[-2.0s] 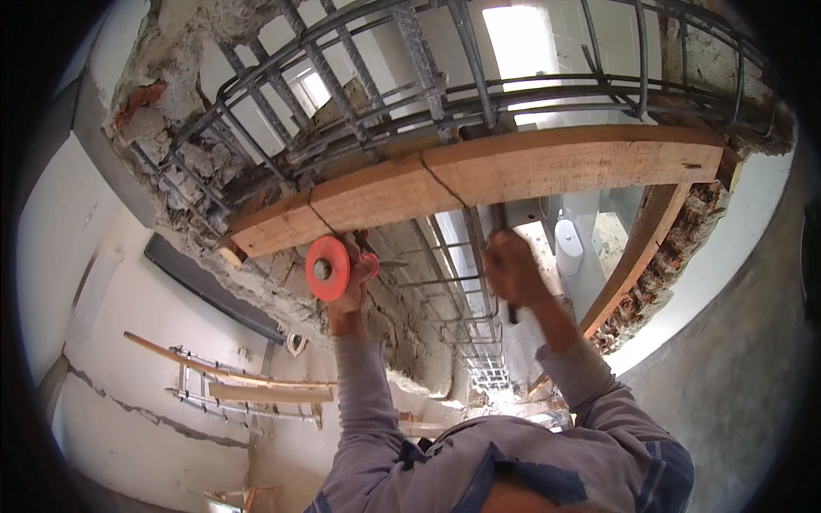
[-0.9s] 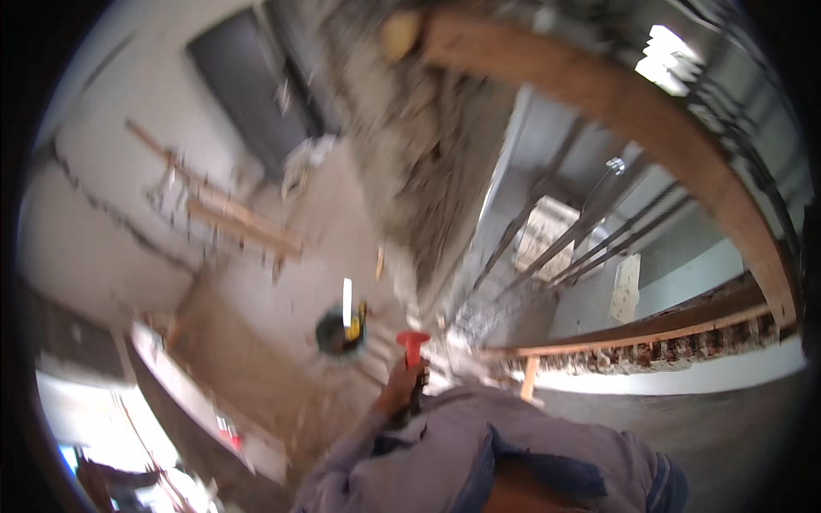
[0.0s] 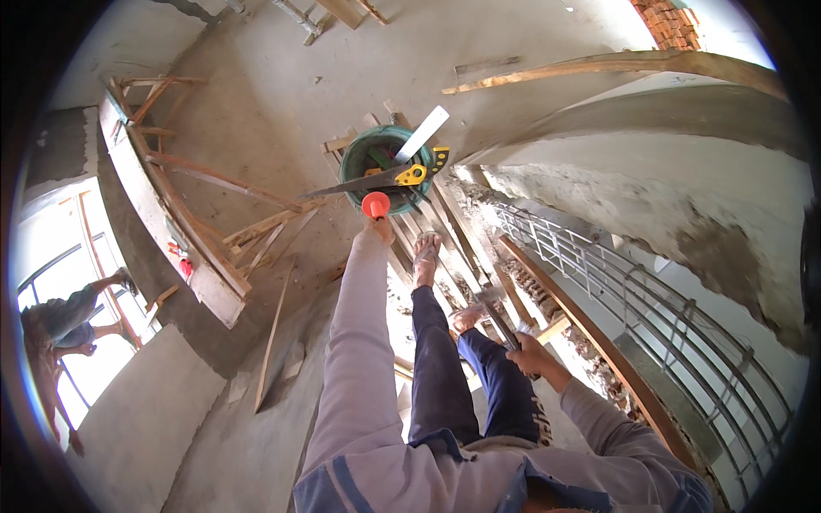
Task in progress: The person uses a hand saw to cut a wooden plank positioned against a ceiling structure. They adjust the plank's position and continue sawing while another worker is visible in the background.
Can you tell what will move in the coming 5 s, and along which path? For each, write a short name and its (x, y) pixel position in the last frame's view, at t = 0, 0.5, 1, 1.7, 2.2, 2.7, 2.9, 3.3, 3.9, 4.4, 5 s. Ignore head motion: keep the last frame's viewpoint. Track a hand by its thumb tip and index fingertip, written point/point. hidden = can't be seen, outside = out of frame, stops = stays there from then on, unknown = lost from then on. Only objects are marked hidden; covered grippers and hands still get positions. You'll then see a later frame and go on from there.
chisel with red hand guard: (376, 205) (383, 188) (375, 192) (375, 192) (375, 192) hidden hidden hidden hidden hidden hidden
dark-handled hammer: (499, 322) (392, 173) (407, 168) hidden hidden hidden hidden hidden hidden hidden hidden
reddish wooden plank with a nail: (590, 333) (590, 333) (590, 333) (590, 333) (590, 333) (590, 333) (590, 333) (590, 333) (687, 479) (683, 474) (687, 466)
left hand: (386, 225)/(385, 223) (389, 200)/(388, 199) (389, 234)/(381, 231) unknown
right hand: (506, 352)/(510, 345) (405, 198)/(408, 193) (422, 208)/(428, 193) (552, 360)/(548, 355) (495, 390)/(494, 390) (577, 408)/(573, 398) (547, 383)/(544, 375) (540, 397)/(537, 389) (503, 393)/(500, 387) (484, 408)/(481, 398) (474, 399)/(471, 392)

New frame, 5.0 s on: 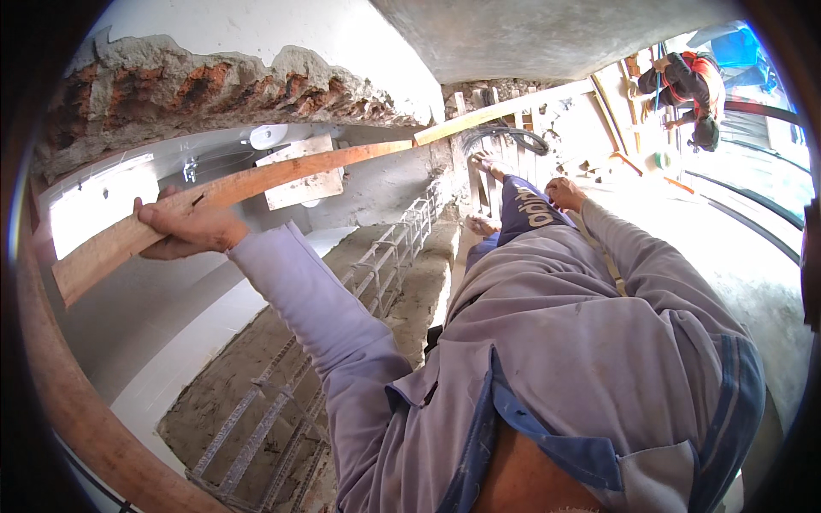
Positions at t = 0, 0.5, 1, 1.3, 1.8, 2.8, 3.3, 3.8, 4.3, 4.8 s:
reddish wooden plank with a nail: (263, 178) (232, 141) (222, 137) (224, 133) (269, 120) (310, 101) (283, 93) (301, 67) (322, 73) (347, 96)
left hand: (143, 206)/(140, 213) (155, 125)/(143, 150) (147, 112)/(136, 140) (148, 99)/(131, 133) (144, 108)/(123, 145) (147, 80)/(119, 143) (182, 68)/(122, 138) (225, 113)/(172, 171) (333, 249)/(315, 244) (478, 291)/(476, 280)
right hand: (550, 193)/(549, 197) (543, 208)/(542, 207) (549, 213)/(548, 214) (544, 208)/(543, 208) (538, 200)/(535, 202) (544, 218)/(541, 219) (533, 196)/(531, 201) (523, 173)/(522, 179) (466, 152)/(470, 154) (447, 159)/(451, 156)

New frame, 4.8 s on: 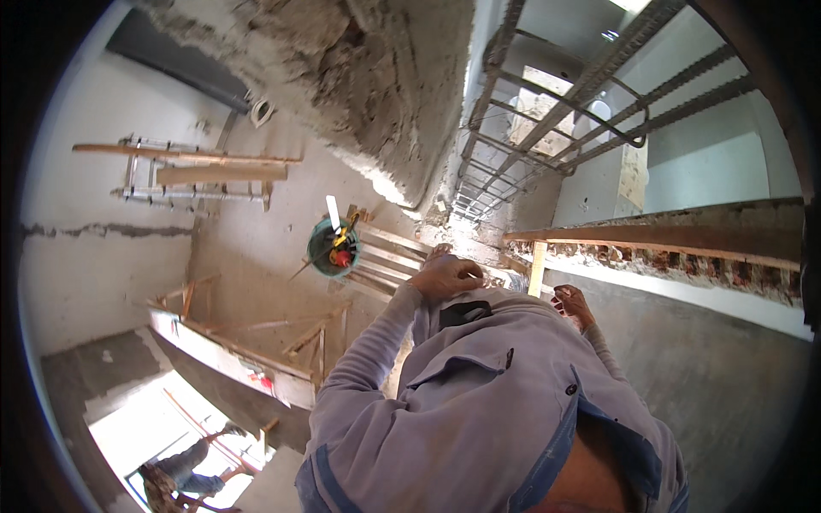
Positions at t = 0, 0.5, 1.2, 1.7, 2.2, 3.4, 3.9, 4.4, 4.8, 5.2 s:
long stained wooden plank: hidden hidden (335, 88) outside (258, 73) (214, 133) (216, 123) (221, 127) (239, 155) (248, 160)
left hand: (479, 285)/(478, 280) (309, 177)/(314, 178) (313, 56)/(316, 53) (348, 12)/outside (262, 50)/(261, 46) (178, 93)/(171, 110) (232, 100)/(206, 105) (254, 163)/(255, 127) (237, 179)/(267, 140) (203, 150)/(234, 119)
right hand: (558, 287)/(554, 288) (626, 170)/(639, 141) (659, 174)/(661, 165) (668, 168)/(676, 154) (670, 158)/(679, 146) (659, 140)/(662, 134) (633, 132)/(643, 119) (618, 117)/(630, 107) (626, 120)/(636, 104) (639, 119)/(637, 108)

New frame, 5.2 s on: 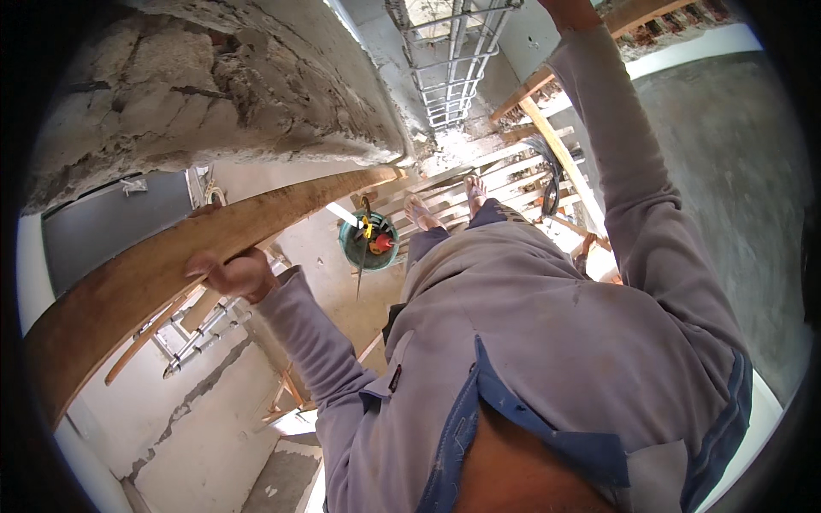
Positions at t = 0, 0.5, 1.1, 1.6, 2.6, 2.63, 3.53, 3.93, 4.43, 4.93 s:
long stained wooden plank: (231, 231) (253, 206) (317, 125) (270, 69) (289, 11) (291, 13) (229, 69) (251, 56) (275, 47) (284, 28)
left hand: (184, 263)/(188, 216) (123, 296)/(140, 197) (185, 147)/(193, 105) (312, 62)/(280, 66) (375, 40)/(279, 25) (378, 38)/(281, 21) unknown
right hand: outside outside outside outside outside (302, 3)/outside (203, 74)/outside (206, 54)/outside (223, 43)/outside (251, 45)/outside

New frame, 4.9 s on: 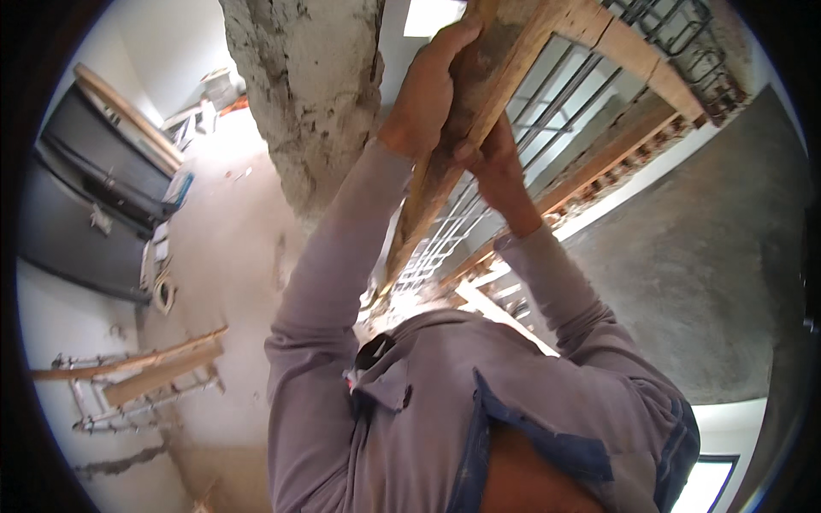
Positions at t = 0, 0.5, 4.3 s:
yellow-handled hand saw: (370, 363) (370, 363) (365, 330)
long stained wooden plank: (449, 147) (390, 196) (154, 323)
left hand: (468, 21)/(492, 28) (380, 66)/(454, 92) unknown
right hand: (460, 147)/(466, 94) (396, 274)/(377, 210) (408, 322)/(402, 318)

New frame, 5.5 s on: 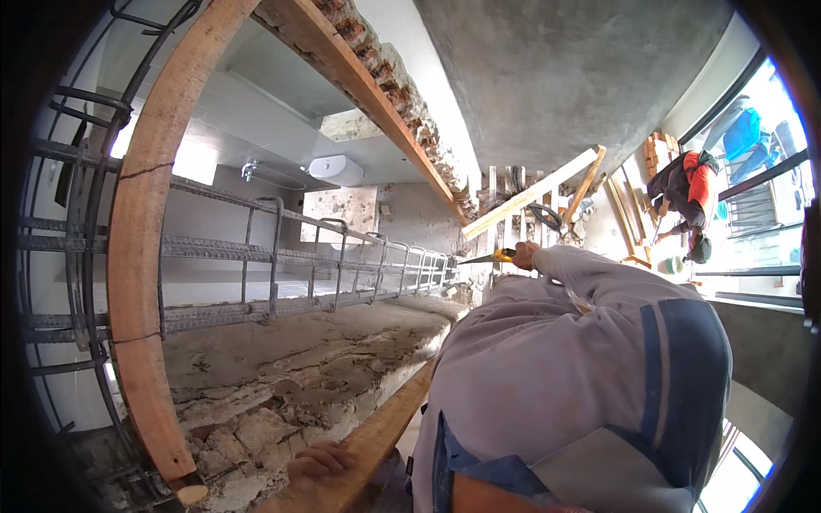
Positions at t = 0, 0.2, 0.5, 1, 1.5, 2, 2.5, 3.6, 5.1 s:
yellow-handled hand saw: (489, 258) (487, 245) (486, 243) (587, 261) (633, 195) (628, 179) (580, 202) (613, 253) (570, 174)
long stained wooden plank: (375, 439) (368, 431) (352, 364) (462, 239) (498, 250) (480, 197) (504, 195) (530, 202) (551, 196)
left hand: (305, 480)/(319, 468) (301, 476)/(316, 443) (327, 376)/(339, 336) (425, 169)/(448, 149) (484, 173)/(517, 167) (463, 124)/(484, 139) (490, 128)/(512, 139) (521, 137)/(529, 156) (545, 125)/(557, 137)
right hand: (516, 256)/(520, 256) (511, 253)/(518, 253) (515, 259)/(521, 257) (592, 295)/(599, 288) (614, 263)/(619, 254) (670, 310)/(656, 272) (648, 326)/(661, 283) (650, 390)/(673, 353) (625, 288)/(642, 259)

